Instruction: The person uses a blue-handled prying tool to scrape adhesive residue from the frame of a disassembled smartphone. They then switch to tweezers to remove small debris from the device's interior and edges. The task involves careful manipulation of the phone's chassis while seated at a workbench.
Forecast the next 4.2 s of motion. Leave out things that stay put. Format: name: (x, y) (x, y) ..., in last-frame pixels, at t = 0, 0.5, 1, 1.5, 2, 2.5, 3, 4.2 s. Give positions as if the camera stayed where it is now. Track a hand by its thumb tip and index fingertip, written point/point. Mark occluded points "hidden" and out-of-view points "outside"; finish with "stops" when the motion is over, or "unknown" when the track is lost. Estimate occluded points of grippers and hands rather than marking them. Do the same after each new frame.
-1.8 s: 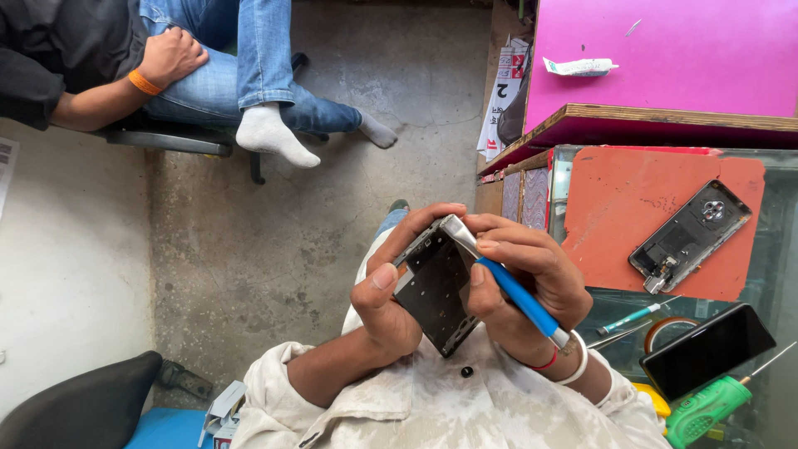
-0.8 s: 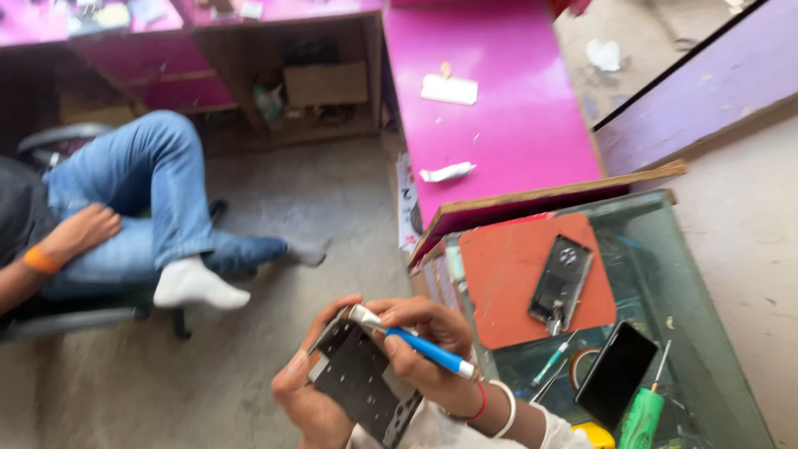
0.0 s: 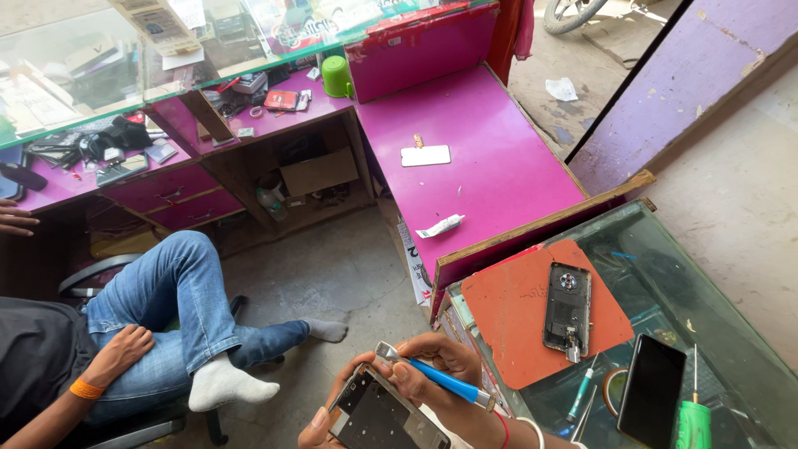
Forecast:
disassembled smartphone chassis: (384, 422) (374, 421) (370, 419) (371, 415) (375, 425) (380, 435) (378, 435) (354, 437)
blue-handled prying tool with brush end: (439, 377) (459, 391) (462, 394) (463, 392) (456, 352) (455, 358) (454, 358) (323, 383)
left hand: (322, 402)/(368, 355) (308, 407)/(358, 352) (304, 403)/(351, 351) (305, 400)/(349, 352) (300, 418)/(349, 358) (307, 418)/(354, 367) (308, 417)/(357, 368) (279, 431)/(332, 365)
right hand: (403, 367)/(401, 351) (401, 368)/(417, 369) (403, 368)/(416, 369) (405, 370)/(420, 371) (409, 369)/(426, 367) (404, 375)/(423, 377) (401, 375)/(419, 377) (412, 323)/(501, 257)

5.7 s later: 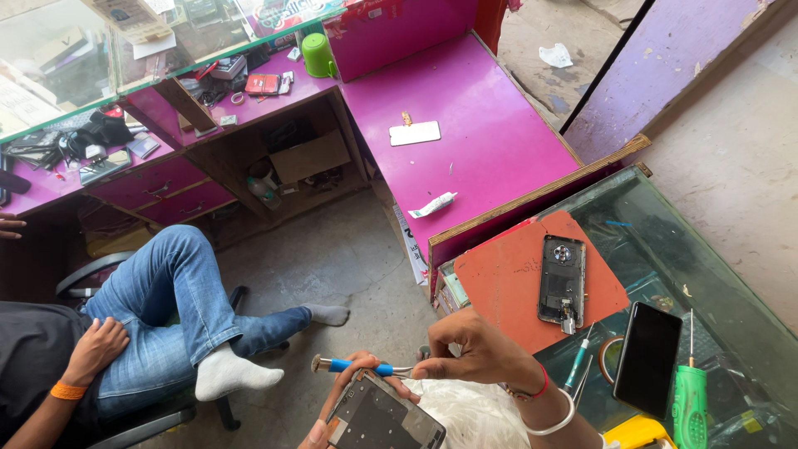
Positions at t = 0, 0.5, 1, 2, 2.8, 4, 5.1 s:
disassembled smartphone chassis: (383, 424) (384, 423) (384, 422) (383, 419) (381, 417) (377, 413) (370, 407)
blue-handled prying tool with brush end: (364, 368) (367, 369) (369, 369) (371, 360) (437, 307) (443, 324) (427, 319)
left hand: (320, 411)/(373, 356) (322, 412)/(373, 355) (326, 409)/(374, 356) (320, 411)/(365, 349) (321, 404)/(370, 351) (315, 402)/(360, 350) (316, 397)/(366, 336)
right hand: (420, 375)/(452, 365) (420, 377)/(459, 365) (395, 378)/(409, 367) (402, 371)/(387, 358) (414, 341)/(408, 327) (406, 347)/(404, 333) (395, 341)/(396, 323)

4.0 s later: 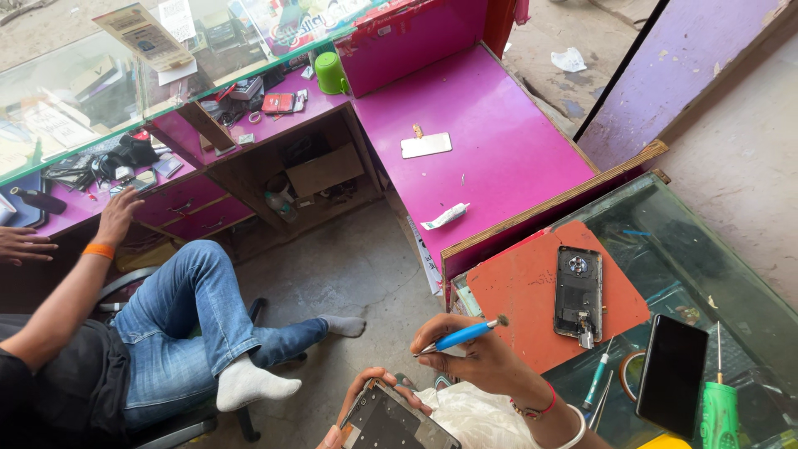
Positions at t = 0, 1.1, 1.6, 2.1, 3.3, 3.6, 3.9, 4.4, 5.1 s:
disassembled smartphone chassis: (397, 429) (390, 423) (393, 414) stops
blue-handled prying tool with brush end: (461, 337) (445, 333) (438, 344) (449, 348) (445, 355) (442, 359) (444, 356) (446, 359) (432, 372)
left hand: (334, 418)/(378, 364) (336, 414)/(384, 350) (342, 403)/(397, 348) (341, 403)/(393, 346) (340, 407)/(397, 351) (341, 409)/(398, 352) (340, 407)/(397, 351) (342, 406)/(393, 347) (343, 401)/(393, 345)
right hand: (425, 361)/(422, 347) (413, 355)/(414, 337) (409, 369)/(409, 352) (414, 362)/(414, 343) (406, 370)/(409, 352) (403, 379)/(403, 360) (406, 371)/(409, 354) (405, 367)/(409, 351) (388, 373)/(393, 358)

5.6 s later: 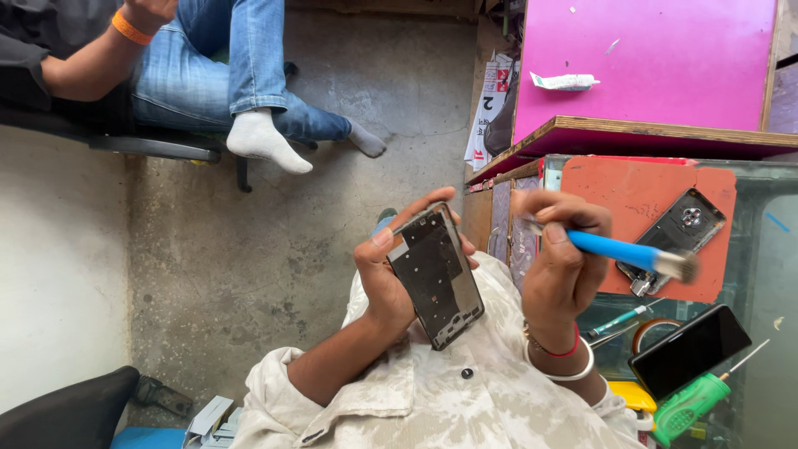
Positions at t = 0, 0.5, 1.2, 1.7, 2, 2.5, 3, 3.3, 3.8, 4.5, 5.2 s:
disassembled smartphone chassis: (435, 276) (422, 259) (420, 253) (417, 246) (419, 250) (415, 254) (418, 255) (423, 262) (432, 280) (453, 273) (443, 296)
blue-handled prying tool with brush end: (608, 248) (445, 202) (440, 212) (455, 193) (444, 199) (443, 220) (504, 173) (510, 186) (560, 178) (653, 247) (653, 277)
left hand: (386, 234)/(450, 191) (374, 226)/(419, 178) (376, 226)/(414, 179) (382, 224)/(419, 179) (381, 228)/(418, 181) (380, 230)/(415, 182) (383, 230)/(421, 179) (371, 219)/(424, 176) (368, 212)/(433, 187) (403, 195)/(467, 190) (442, 206)/(496, 227)
right hand: (548, 225)/(544, 213) (458, 224)/(455, 193) (463, 231)/(463, 201) (470, 219)/(472, 197) (478, 227)/(472, 203) (474, 242)/(467, 211) (498, 190)/(503, 164) (507, 193)/(516, 168) (531, 196)/(519, 200) (601, 260)/(616, 255) (617, 355)/(634, 357)

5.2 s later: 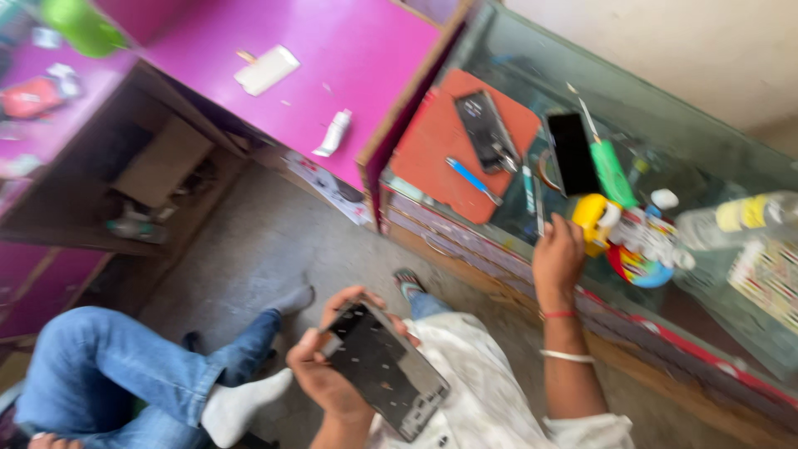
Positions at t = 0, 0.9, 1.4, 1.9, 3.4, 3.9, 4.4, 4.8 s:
disassembled smartphone chassis: (384, 368) (373, 372) (382, 374) (437, 397) outside outside (510, 407) (503, 402)
metal tweezers: (540, 210) (541, 257) (480, 293) (496, 316) (545, 330) (598, 337) (559, 294) (521, 269)
left hand: (312, 331)/(362, 290) (310, 347)/(360, 304) (325, 348)/(373, 307) (365, 374)/(408, 323) outside/(423, 438) outside/(449, 408) (434, 432)/(445, 357) (416, 418)/(441, 349)
right hand: (547, 227)/(554, 215) (516, 255)/(518, 250) (467, 283)/(459, 268) (486, 316)/(471, 294) (560, 323)/(559, 341) (555, 377)/(539, 364) (550, 328)/(527, 310) (531, 305)/(504, 297)

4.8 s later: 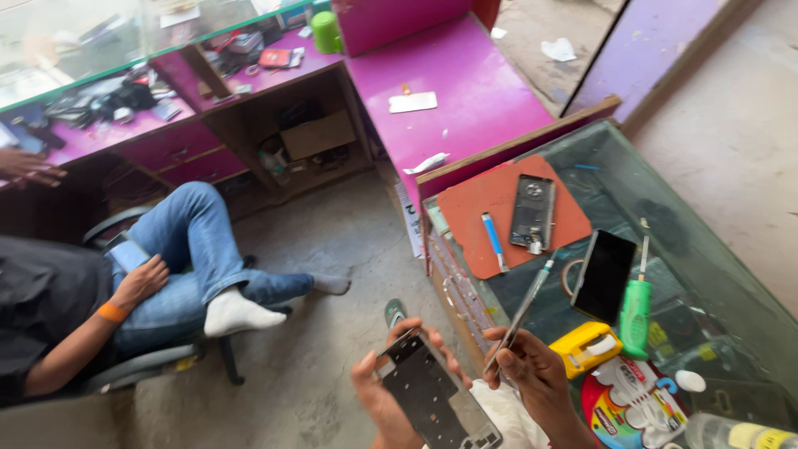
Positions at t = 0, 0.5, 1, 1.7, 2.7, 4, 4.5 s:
disassembled smartphone chassis: (436, 393) (417, 394) (431, 394) (439, 402) (452, 426) (453, 419) (455, 417)
metal tweezers: (519, 317) (577, 320) (540, 356) (533, 381) (544, 385) (552, 395) (554, 399)
left hand: (367, 352)/(417, 322) (355, 348)/(400, 319) (379, 358)/(427, 329) (378, 357)/(426, 330) (396, 354)/(465, 350) (398, 350)/(468, 345) (401, 346)/(473, 344)
right hand: (512, 355)/(494, 339) (580, 331)/(552, 323) (512, 363)/(497, 353) (502, 374)/(495, 355) (490, 363)/(496, 347) (499, 361)/(513, 355) (501, 367)/(518, 357)

